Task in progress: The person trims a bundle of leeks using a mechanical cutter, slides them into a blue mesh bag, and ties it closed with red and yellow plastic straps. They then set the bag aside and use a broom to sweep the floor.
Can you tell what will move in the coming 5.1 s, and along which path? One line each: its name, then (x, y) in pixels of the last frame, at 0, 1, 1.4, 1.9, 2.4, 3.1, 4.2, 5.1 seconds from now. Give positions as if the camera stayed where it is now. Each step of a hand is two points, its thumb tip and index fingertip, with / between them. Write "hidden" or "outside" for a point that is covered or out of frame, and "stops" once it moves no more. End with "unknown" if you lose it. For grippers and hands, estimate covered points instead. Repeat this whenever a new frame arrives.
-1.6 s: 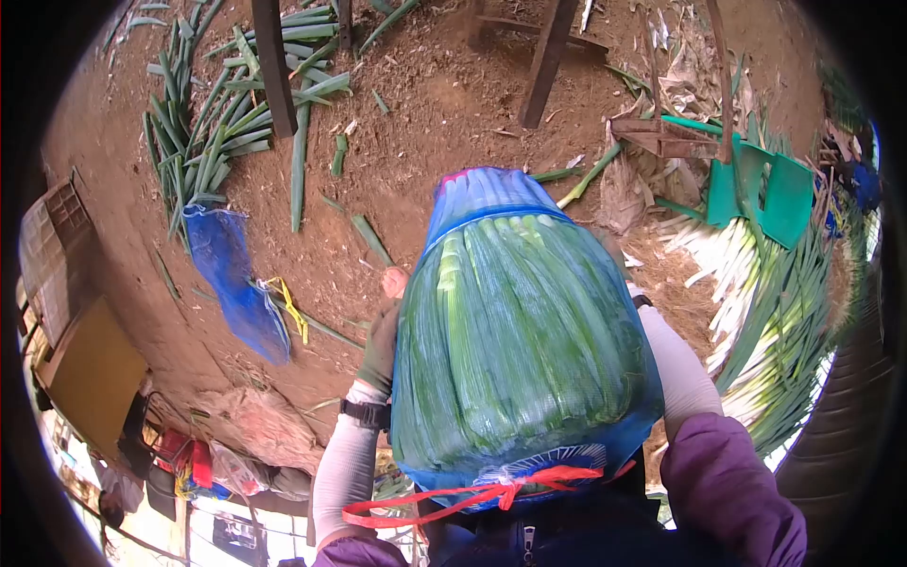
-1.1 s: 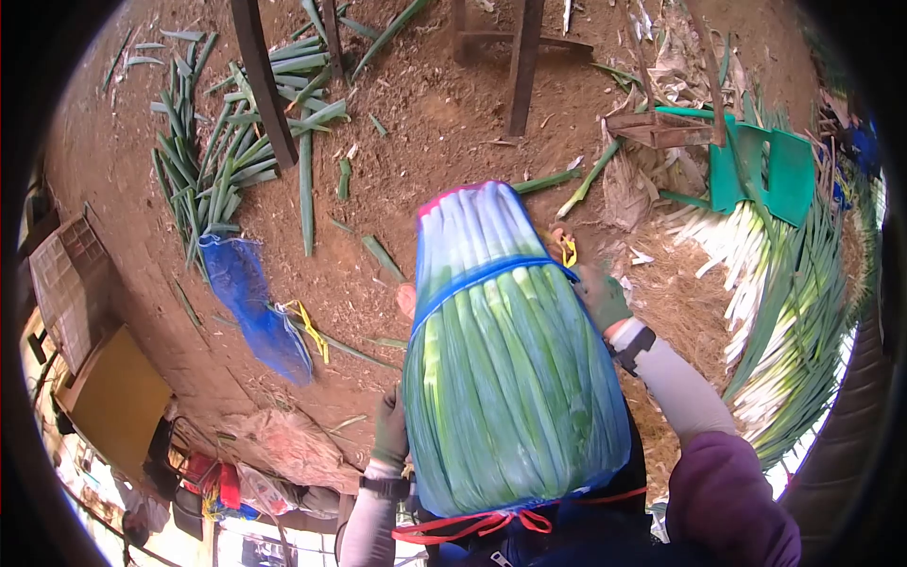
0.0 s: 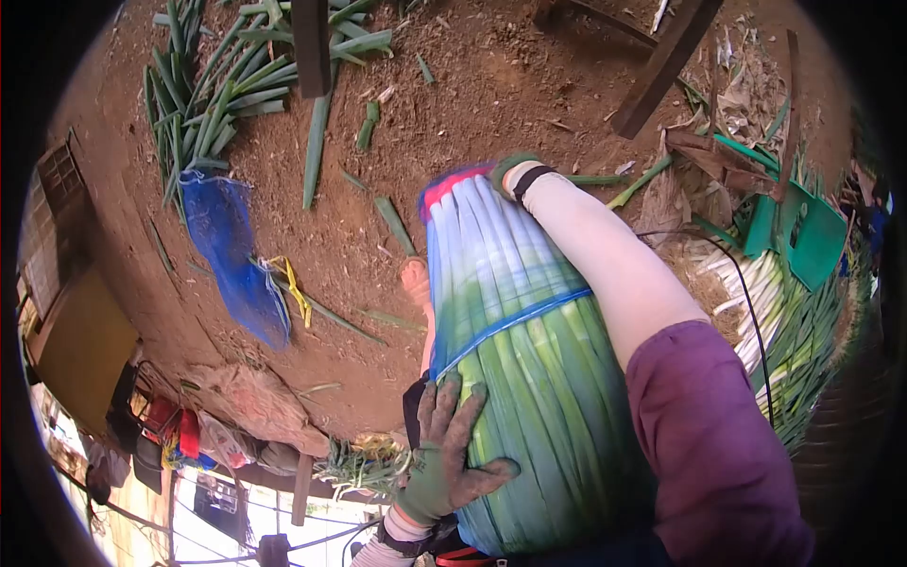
blue mesh bag of leeks: (531, 361) (543, 375) (533, 378) (544, 379) (538, 389) (420, 533) (294, 444) (296, 448)
yellow plastic strap: hidden (607, 216) (583, 240) (567, 223) (570, 256) (383, 500) (231, 396) (244, 425)
left hand: (514, 467)/(479, 392) (471, 415)/(433, 368) (427, 422)/(437, 398) (427, 406)/(424, 376) (410, 386)/(425, 386) (393, 525)/(411, 533) (336, 514)/(344, 500) (334, 521)/(346, 503)
right hand: (494, 179)/(495, 173) (591, 236)/(578, 242) (591, 327)/(573, 295) (607, 293)/(601, 285) (624, 322)/(616, 305) (455, 557)/(479, 542) (232, 424)/(238, 411) (261, 372)/(266, 362)

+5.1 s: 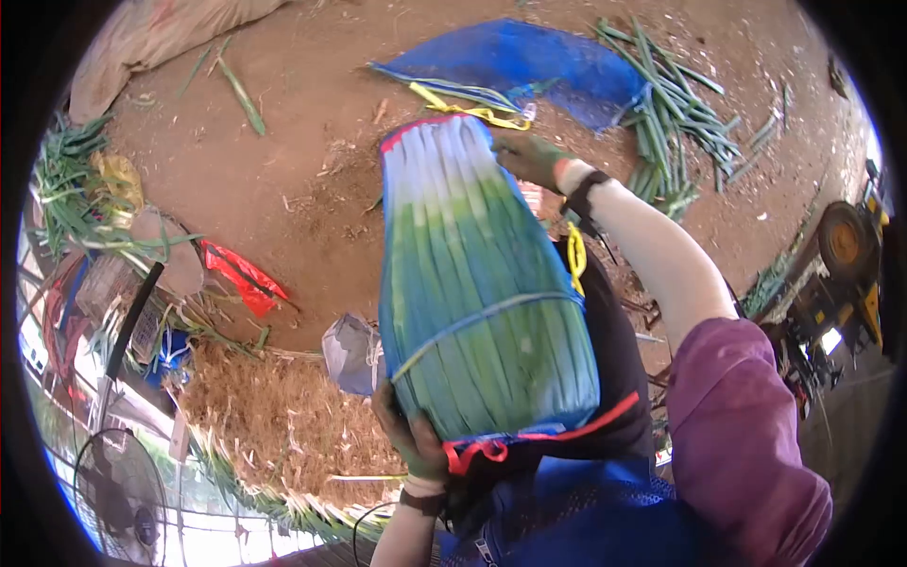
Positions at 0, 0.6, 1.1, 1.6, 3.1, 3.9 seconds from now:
blue mesh bag of leeks: (479, 291) (486, 318) (457, 320) (459, 321) (479, 330) (467, 382)
yellow plastic strap: (575, 258) (592, 264) (571, 237) (588, 323) (609, 263) (618, 288)
left hand: (420, 423)/(392, 391) (372, 393)/(361, 367) (299, 360)/(310, 339) (301, 354)/(321, 338) (364, 369)/(360, 347) (395, 446)/(390, 442)
right hand: (500, 160)/(491, 152) (568, 301)/(559, 275) (551, 302)/(541, 294) (583, 382)/(567, 379) (612, 262)/(601, 260) (641, 334)/(628, 351)

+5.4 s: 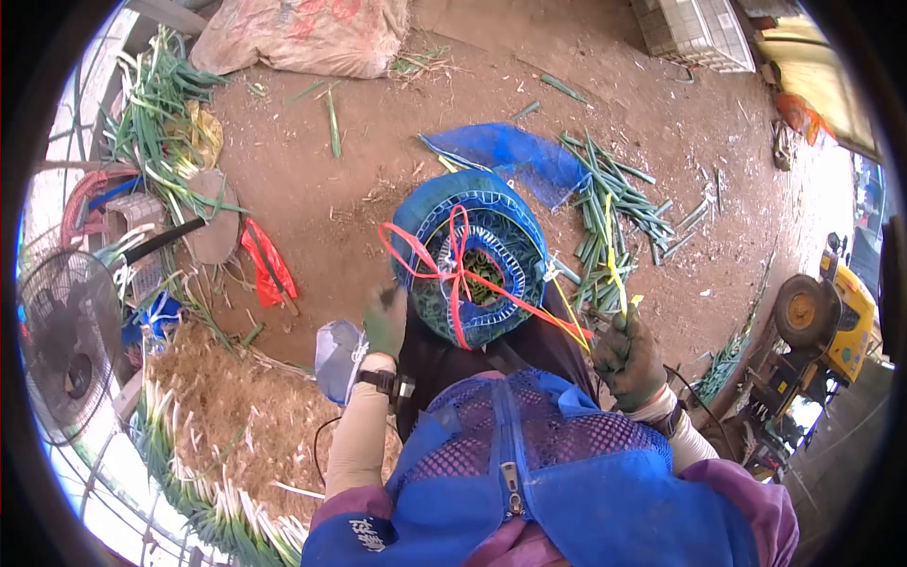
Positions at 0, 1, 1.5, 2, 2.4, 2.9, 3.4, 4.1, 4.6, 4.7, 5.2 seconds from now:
blue mesh bag of leeks: (471, 255) (450, 260) (451, 297) (471, 328) (478, 336) (480, 282) (491, 294) (468, 319) (478, 305) (480, 303) (486, 290)
yellow plastic strap: (609, 283) (476, 225) (594, 296) (691, 434) (597, 398) (580, 140) (516, 195) (546, 258) (464, 290) (464, 282) (497, 272)
left hand: (406, 290)/(402, 287) (410, 313)/(415, 309) (433, 337)/(429, 336) (461, 345)/(456, 333) (517, 332)/(522, 298) (534, 279)/(536, 287) (477, 246)/(494, 243) (515, 346)/(513, 344) (488, 313)/(492, 318) (489, 312)/(492, 318) (481, 292)/(485, 297)
right hand: (634, 309)/(620, 329) (534, 238)/(538, 264) (624, 343)/(623, 341) (721, 472)/(706, 467) (690, 419)/(702, 411) (626, 283)/(635, 245) (562, 307)/(562, 332) (541, 404)/(528, 407) (519, 334)/(510, 317) (535, 325)/(523, 316) (505, 331)/(508, 310)

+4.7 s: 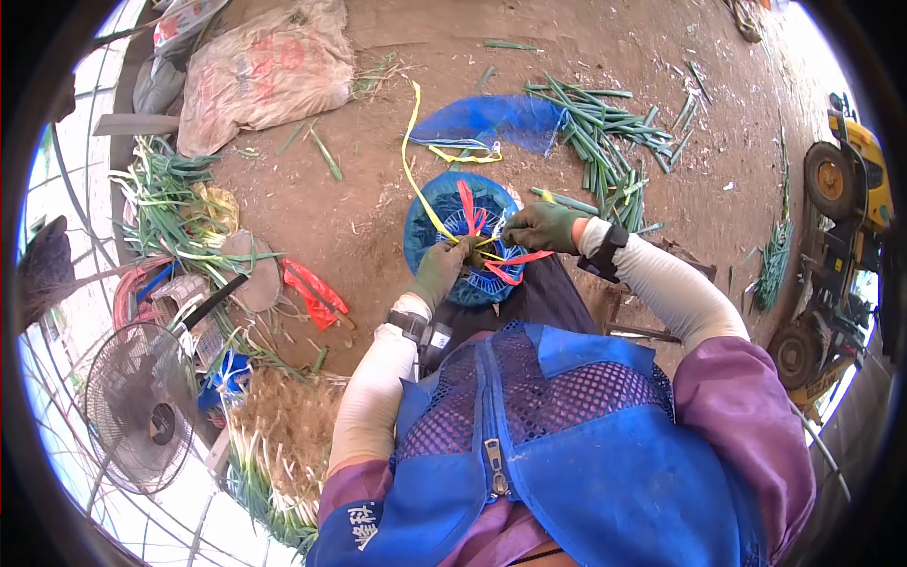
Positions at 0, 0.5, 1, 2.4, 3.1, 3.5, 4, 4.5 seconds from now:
yellow plastic strap: (442, 224) (468, 208) (462, 185) (509, 197) (491, 244) (506, 226) (486, 223) (500, 233)
left hand: (472, 241)/(480, 248) (463, 229)/(471, 233) (466, 226)/(476, 235) (485, 219)/(494, 207) (435, 242)/(443, 246) (488, 207)/(495, 207) (493, 226)/(495, 232) (485, 224)/(494, 212)
right hand: (511, 238)/(503, 236) (487, 250)/(488, 235) (550, 161)/(541, 152) (498, 218)/(487, 213) (560, 241)/(558, 235) (546, 208)/(543, 209) (488, 203)/(487, 193) (519, 224)/(511, 214)

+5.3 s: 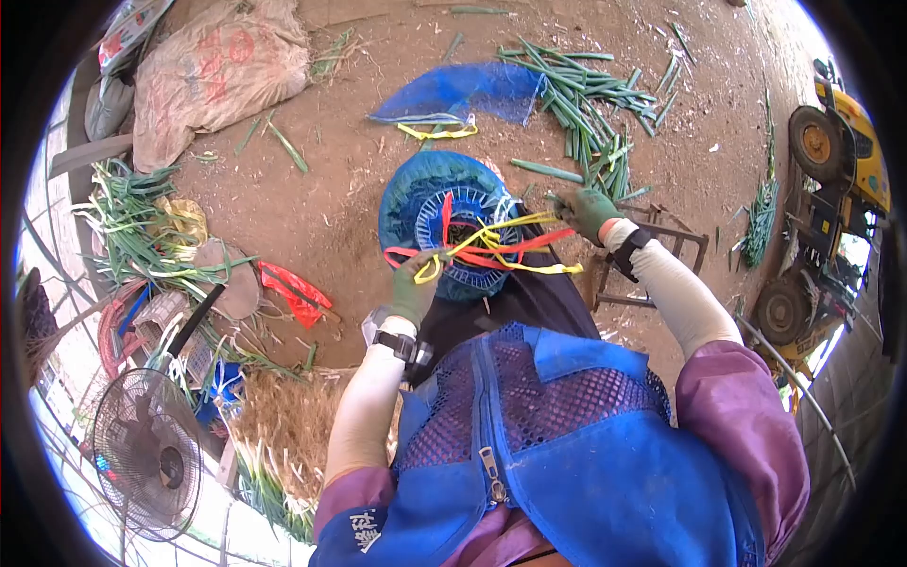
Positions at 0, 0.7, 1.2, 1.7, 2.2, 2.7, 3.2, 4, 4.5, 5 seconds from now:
blue mesh bag of leeks: (445, 224) (452, 215) (474, 172) (428, 117) (187, 98) (105, 122) (80, 121) hidden hidden (82, 106)
yellow plastic strap: (485, 241) (504, 258) (512, 187) (479, 125) (230, 63) (120, 92) (87, 98) hidden hidden hidden
left hand: (441, 260)/(443, 250) (463, 288)/(463, 289) (483, 245)/(476, 248) (433, 197)/(425, 193) (193, 163)/(200, 162) (108, 162)/(114, 159) (79, 148)/(84, 147) unknown
right hand: (560, 213)/(558, 206) (496, 296)/(491, 290) (521, 244)/(513, 237) (475, 186)/(466, 180) (244, 129)/(233, 136) (122, 122)/(121, 131) (85, 117)/(87, 124) unknown

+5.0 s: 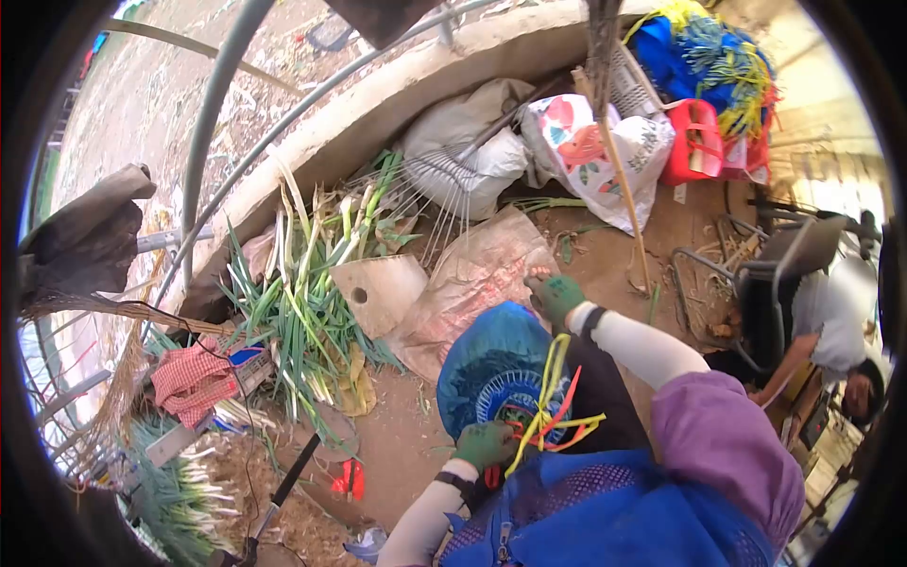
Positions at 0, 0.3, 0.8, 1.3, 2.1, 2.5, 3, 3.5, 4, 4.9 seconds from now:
blue mesh bag of leeks: (502, 380) (505, 366) (505, 363) (504, 364) (500, 374) (487, 378) (484, 378) (487, 375) (485, 361) (474, 358)
yellow plastic strap: (547, 407) (562, 417) (569, 413) (561, 394) (551, 394) (535, 394) (534, 391) (541, 396) (552, 384) (535, 363)
metal wire rake: (456, 167) (456, 167) (461, 158) (473, 120) (443, 115) (446, 153) (397, 147) (358, 163) stops
single long leek: (366, 210) (366, 210) (366, 210) (342, 217) (340, 181) (355, 224) (381, 237) (349, 209) (360, 206) (343, 204)
left hand: (515, 443)/(512, 436) (523, 448)/(524, 445) (519, 448)/(526, 441) (524, 434)/(524, 431) (516, 440)/(517, 427) (500, 433)/(497, 420) (501, 430)/(498, 418) (507, 434)/(507, 428) (502, 435)/(507, 425) (495, 430)/(498, 415)
right hand: (533, 299)/(528, 288) (472, 249)/(456, 236) (458, 219)/(444, 210) (468, 101)/(462, 98) (425, 95)/(423, 88) (443, 169)/(442, 164) (369, 124)/(374, 121) (367, 191)/(371, 178) (410, 209)/(414, 201) (368, 188)/(366, 182)

